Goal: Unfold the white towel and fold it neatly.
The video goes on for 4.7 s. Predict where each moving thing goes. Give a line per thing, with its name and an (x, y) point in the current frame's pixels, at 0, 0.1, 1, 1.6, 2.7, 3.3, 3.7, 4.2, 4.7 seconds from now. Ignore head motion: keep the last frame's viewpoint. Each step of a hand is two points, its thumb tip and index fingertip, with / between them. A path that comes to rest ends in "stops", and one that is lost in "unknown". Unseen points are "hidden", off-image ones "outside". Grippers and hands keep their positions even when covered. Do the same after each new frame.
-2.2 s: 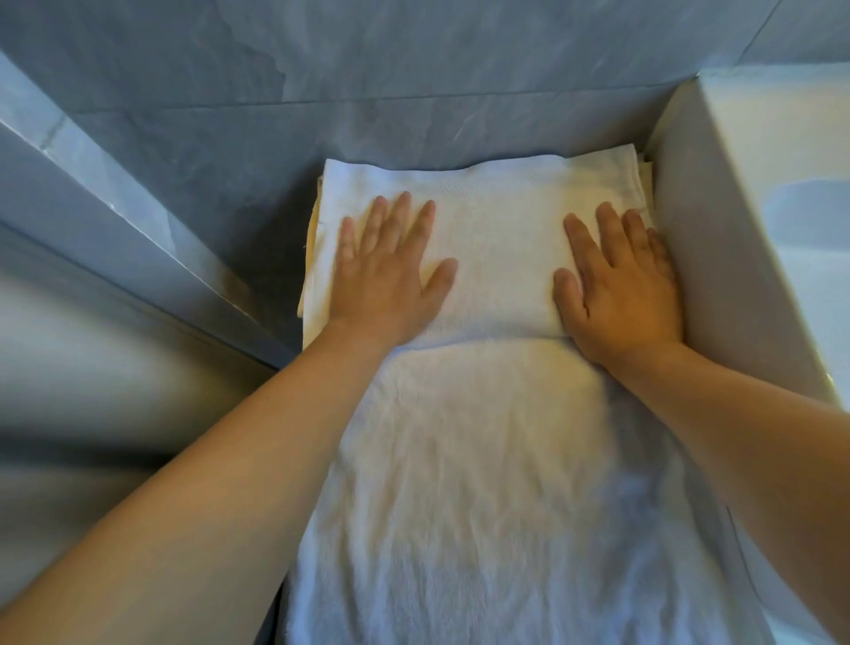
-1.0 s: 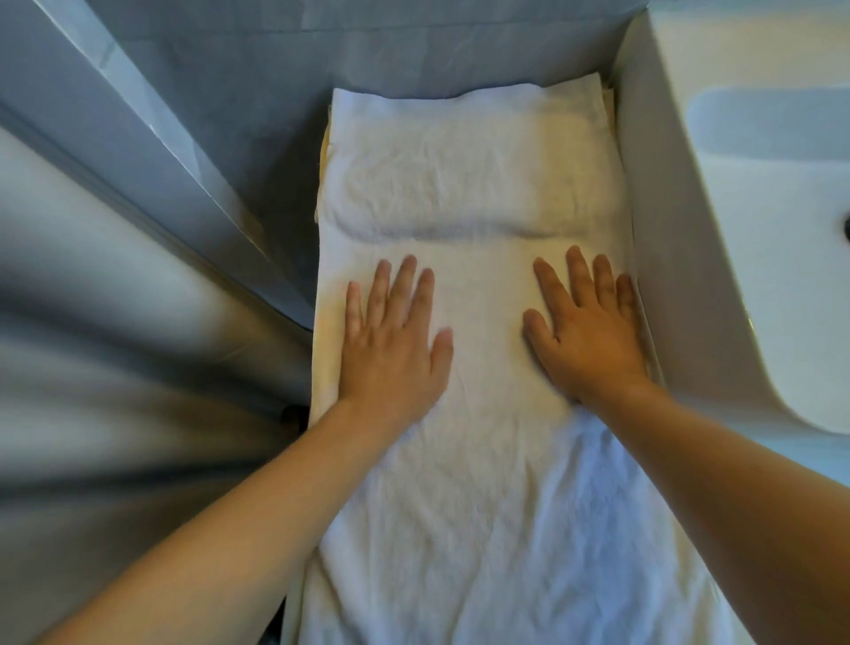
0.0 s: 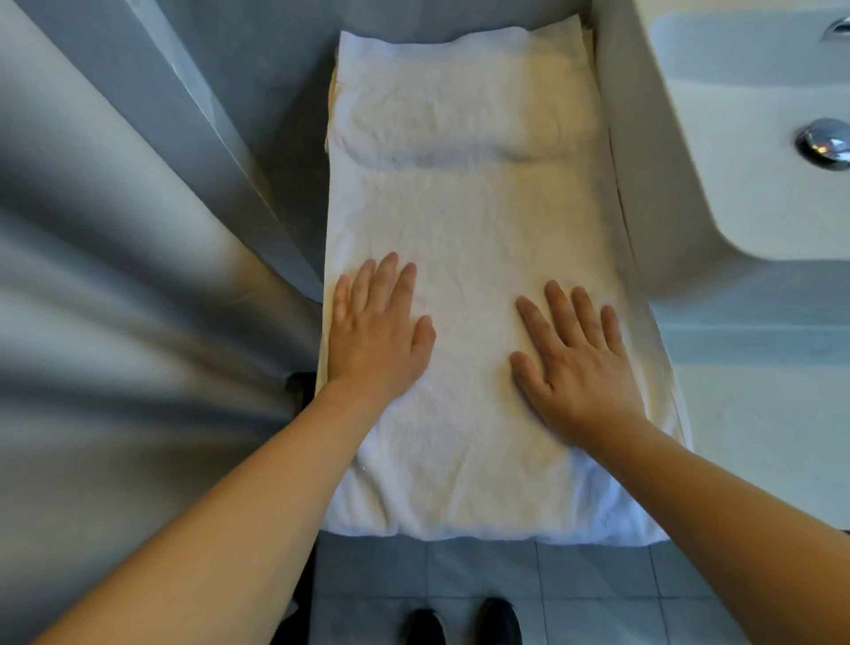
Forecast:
plain white towel: (478, 273) (479, 268) (468, 289) (474, 274) (487, 304) (505, 334) (504, 285) (483, 161) (469, 129)
left hand: (423, 318)/(409, 262) (369, 323)/(335, 281) (297, 432)/(290, 445) (414, 383)/(393, 323) (368, 514)/(292, 462) (320, 535)/(306, 529) (282, 345)/(284, 289) (327, 76)/(329, 81) (331, 20)/(336, 28)
right hand: (519, 349)/(527, 295) (520, 347)/(528, 292) (517, 355)/(523, 299) (517, 352)/(521, 299) (649, 542)/(737, 519) (695, 548)/(704, 557) (773, 268)/(757, 240) (667, 25)/(649, 48) outside

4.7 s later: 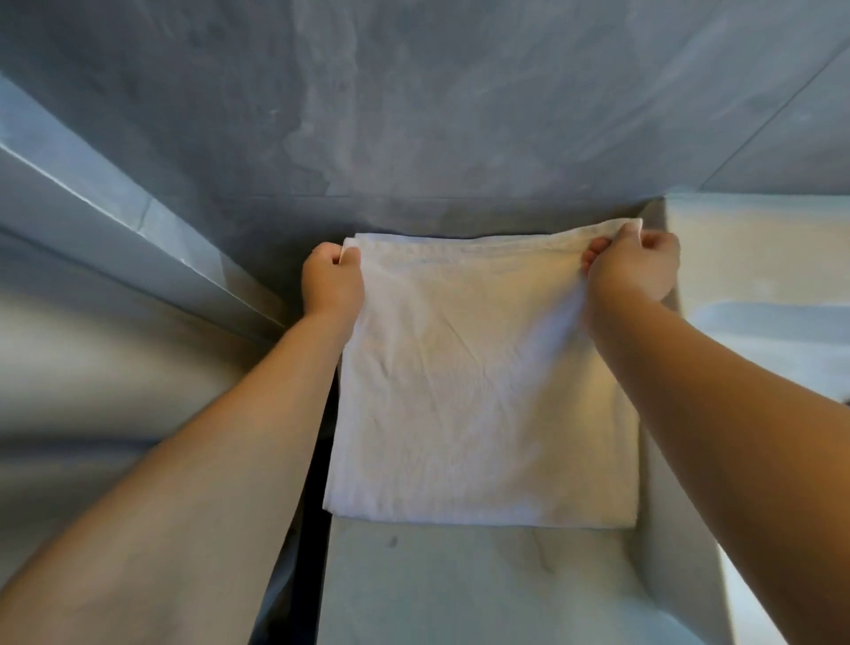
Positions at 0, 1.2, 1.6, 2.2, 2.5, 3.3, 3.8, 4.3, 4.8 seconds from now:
plain white towel: (485, 372) (492, 374) (492, 378) (496, 377) (490, 373) (494, 358) (483, 358) stops
left hand: (348, 249)/(352, 270) (476, 240)/(471, 236) (480, 266)/(485, 252) (499, 288)/(502, 250) (436, 292)/(421, 248) (438, 291)/(424, 251) (456, 452)/(453, 395) (462, 455)/(463, 397) (464, 456)/(468, 399)
right hand: (639, 224)/(626, 239) (538, 265)/(542, 266) (539, 280)/(552, 262) (538, 276)/(550, 257) (536, 276)/(548, 256) (541, 290)/(556, 262) (512, 444)/(514, 396) stops

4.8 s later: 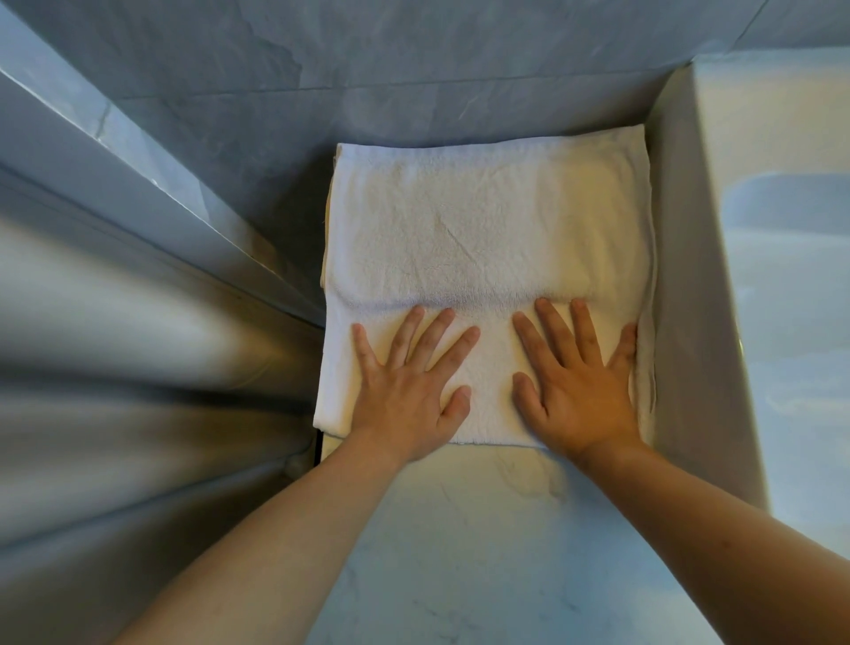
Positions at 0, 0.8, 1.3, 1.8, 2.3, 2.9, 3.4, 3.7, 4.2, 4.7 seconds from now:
plain white towel: (489, 286) (489, 286) (484, 288) (485, 288) (485, 245) (494, 223) (490, 218) (483, 215) (485, 217) (487, 208)
left hand: (464, 385)/(468, 323) (465, 385)/(469, 323) (404, 403)/(390, 331) (349, 409)/(363, 358) (328, 233)/(329, 243) (352, 138)/(352, 160) (353, 135)/(347, 147) (345, 133)/(338, 136) (466, 228)/(457, 178) (475, 217)/(464, 160)
right hand: (519, 372)/(522, 316) (521, 372)/(524, 316) (550, 378)/(560, 321) (603, 413)/(589, 366) (682, 203)/(679, 181) (619, 125)/(640, 134) (623, 139)/(635, 120) (609, 201)/(619, 160) (626, 239)/(633, 150) (532, 209)/(540, 168)

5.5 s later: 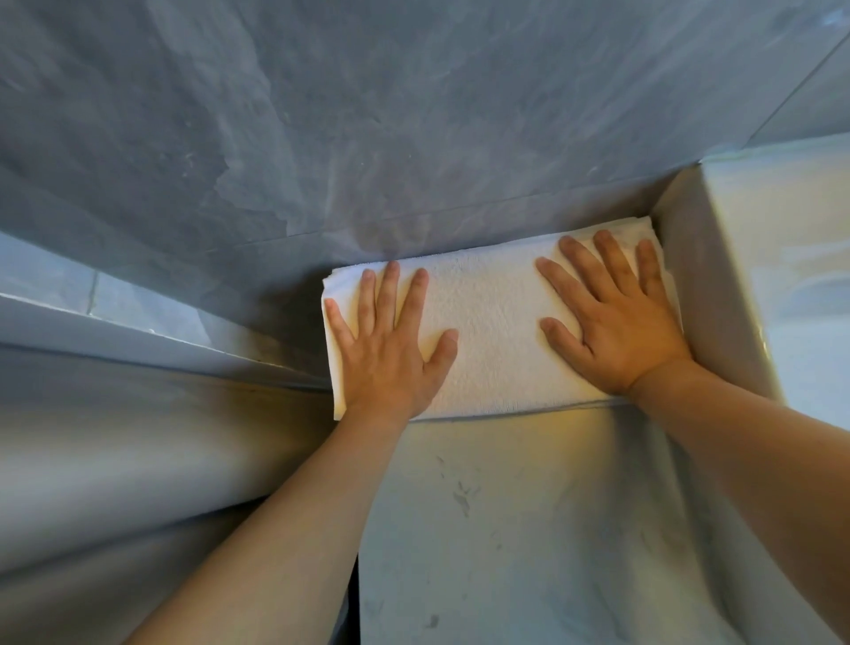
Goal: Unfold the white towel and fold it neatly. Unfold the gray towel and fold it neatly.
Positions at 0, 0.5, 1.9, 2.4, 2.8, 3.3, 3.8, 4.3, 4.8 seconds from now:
left hand: (448, 325)/(416, 271) (481, 364)/(449, 299) outside outside unknown
right hand: (548, 320)/(547, 266) (604, 367)/(608, 296) outside outside outside unknown

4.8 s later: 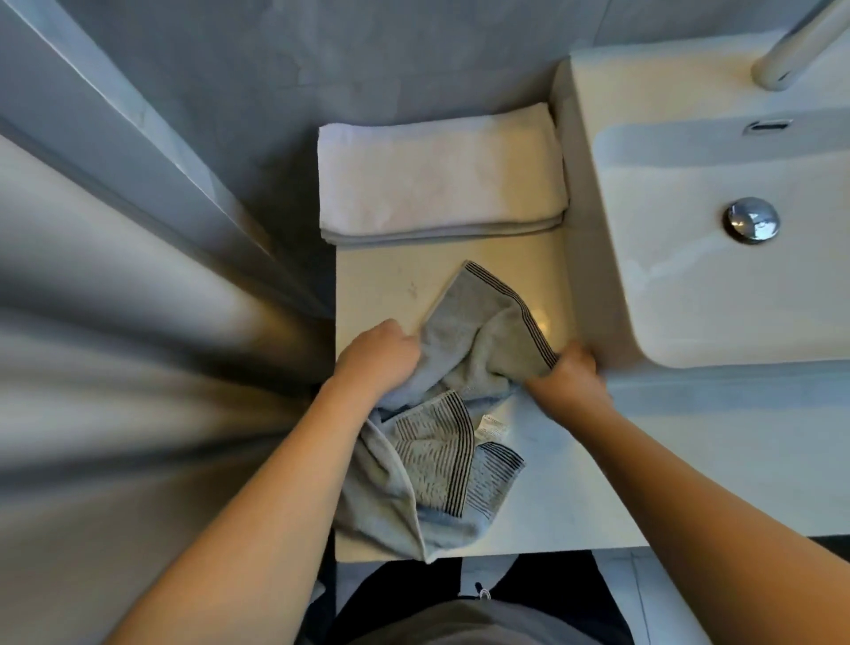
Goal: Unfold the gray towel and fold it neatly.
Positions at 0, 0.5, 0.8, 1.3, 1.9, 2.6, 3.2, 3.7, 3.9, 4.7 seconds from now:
gray towel with dark stripes: (432, 412) (416, 418) (417, 404) (442, 309) (455, 257) (453, 247) (453, 240) (457, 231) (458, 236) (458, 269)
left hand: (409, 333)/(398, 343) (359, 339)/(349, 323) (387, 287)/(369, 295) (315, 157)/(326, 171) (343, 138)/(336, 143) (340, 144)/(329, 140) (428, 142)/(424, 131) (437, 143)/(434, 124) (428, 212)/(411, 175) (431, 266)/(409, 222)
right hand: (520, 378)/(565, 354) (529, 355)/(530, 370) (534, 336)/(534, 335) (571, 127)/(570, 132) (541, 112)/(546, 89) (475, 162)/(487, 134) (489, 154)/(504, 129) (488, 153)/(501, 135) (490, 150)/(501, 129) (501, 266)/(511, 231)

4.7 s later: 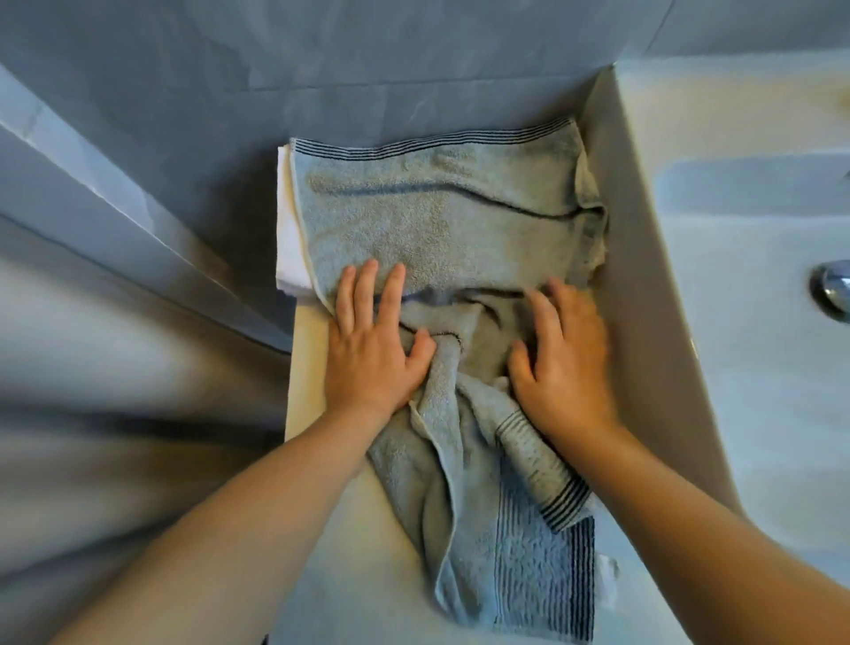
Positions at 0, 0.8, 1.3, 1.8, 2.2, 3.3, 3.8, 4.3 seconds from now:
gray towel with dark stripes: (458, 346) (456, 363) (456, 374) (443, 360) (461, 365) (441, 364) (447, 377) (442, 429)
left hand: (421, 334)/(394, 271) (356, 334)/(361, 348) (399, 323)/(370, 273) (290, 238)/(268, 222) (519, 218)/(540, 213) (449, 468)/(426, 404) (462, 468)/(428, 404) (452, 638)/(444, 602)
right hand: (519, 341)/(533, 291) (541, 389)/(549, 343) (550, 399)/(564, 364) (547, 394)/(556, 345) (548, 397)/(557, 350) (547, 392)/(561, 349) (561, 416)/(559, 383) (563, 545)/(566, 497)

